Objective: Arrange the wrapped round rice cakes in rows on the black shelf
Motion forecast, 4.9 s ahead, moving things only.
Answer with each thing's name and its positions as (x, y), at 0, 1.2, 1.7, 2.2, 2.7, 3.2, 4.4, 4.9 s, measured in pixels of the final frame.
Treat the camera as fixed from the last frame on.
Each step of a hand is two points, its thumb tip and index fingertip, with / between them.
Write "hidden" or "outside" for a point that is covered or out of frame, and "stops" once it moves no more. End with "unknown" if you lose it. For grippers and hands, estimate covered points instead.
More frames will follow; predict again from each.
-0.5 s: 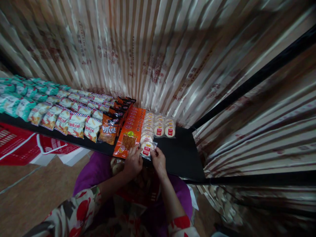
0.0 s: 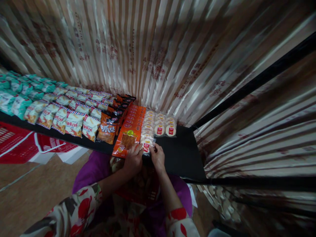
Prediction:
wrapped round rice cake with red label: (147, 147) (146, 144) (144, 142) (143, 142) (142, 142) (142, 143) (143, 140) (143, 140)
right hand: (151, 146)/(152, 144) (148, 138)/(150, 132) (146, 137)/(149, 133) (145, 138)/(148, 133) (145, 138)/(148, 133) (145, 137)/(149, 134) (146, 136)/(150, 131) (146, 135)/(150, 131)

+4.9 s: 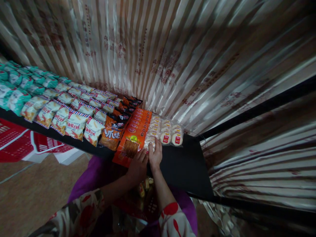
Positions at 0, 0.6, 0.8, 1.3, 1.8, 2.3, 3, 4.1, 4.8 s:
wrapped round rice cake with red label: (148, 149) (149, 152) (150, 152) (148, 153) (148, 154) (148, 157) stops
left hand: (145, 165)/(148, 155) (153, 168)/(157, 157) (159, 169)/(161, 156) (160, 168)/(159, 154) (160, 169)/(159, 155) (148, 173)/(150, 172) (140, 151)/(138, 142) stops
right hand: (152, 144)/(155, 138) (156, 132)/(157, 125) (152, 127)/(153, 121) (152, 127)/(154, 122) (152, 127)/(154, 122) (141, 126)/(142, 121) (136, 126)/(139, 121) (137, 120)/(138, 116) (167, 159)/(165, 153)

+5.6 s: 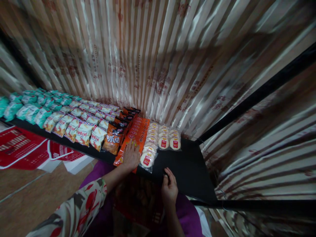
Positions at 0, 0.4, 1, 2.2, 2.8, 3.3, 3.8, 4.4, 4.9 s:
wrapped round rice cake with red label: (147, 160) (149, 160) (147, 162) (148, 161) (148, 161) (148, 160) (147, 159) (145, 152) (145, 152)
left hand: (139, 152)/(140, 146) (151, 164)/(152, 155) (150, 172)/(152, 161) (150, 173)/(152, 163) (149, 175)/(150, 164) (149, 176)/(151, 164) (149, 176)/(151, 164) (139, 157)/(141, 151) (136, 150)/(138, 143)
right hand: (166, 176)/(165, 171) (162, 173)/(160, 167) (161, 173)/(159, 168) (156, 167)/(156, 159) (158, 162)/(158, 155) (157, 153)/(156, 149) (158, 153)/(156, 149) (149, 145)/(149, 139) (135, 137)/(139, 134)

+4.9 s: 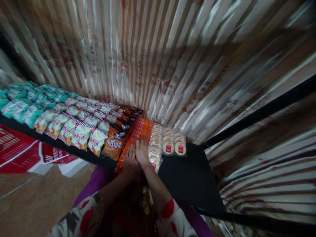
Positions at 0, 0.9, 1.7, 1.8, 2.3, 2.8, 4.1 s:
right hand: (138, 141)/(142, 137) (136, 140)/(140, 135) (137, 139)/(141, 133) (136, 139)/(141, 133) (136, 140)/(141, 133) (136, 138)/(140, 131) (182, 180)/(179, 174)

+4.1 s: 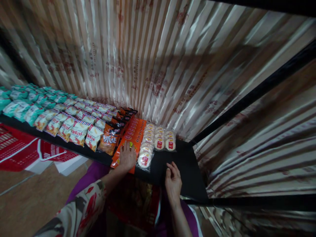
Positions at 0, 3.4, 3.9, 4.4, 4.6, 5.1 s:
wrapped round rice cake with red label: hidden hidden (127, 192) (138, 196) (144, 193) (157, 180)
right hand: (169, 169)/(167, 165) (130, 185)/(129, 180) (133, 194)/(134, 186) (146, 198)/(149, 188) (152, 193)/(153, 183) (163, 184)/(163, 177)

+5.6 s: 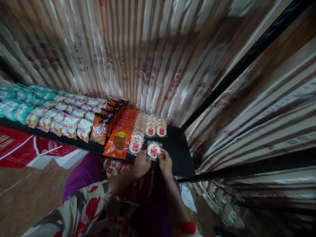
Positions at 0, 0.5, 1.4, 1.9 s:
wrapped round rice cake with red label: (154, 151) (153, 144) (151, 136) (150, 136)
left hand: (148, 160)/(148, 151) (152, 159)/(153, 148) (153, 152)/(153, 144) (153, 152)/(153, 144)
right hand: (158, 153)/(159, 149) (158, 145)/(158, 142) (156, 137)/(156, 134) (156, 137)/(158, 134)

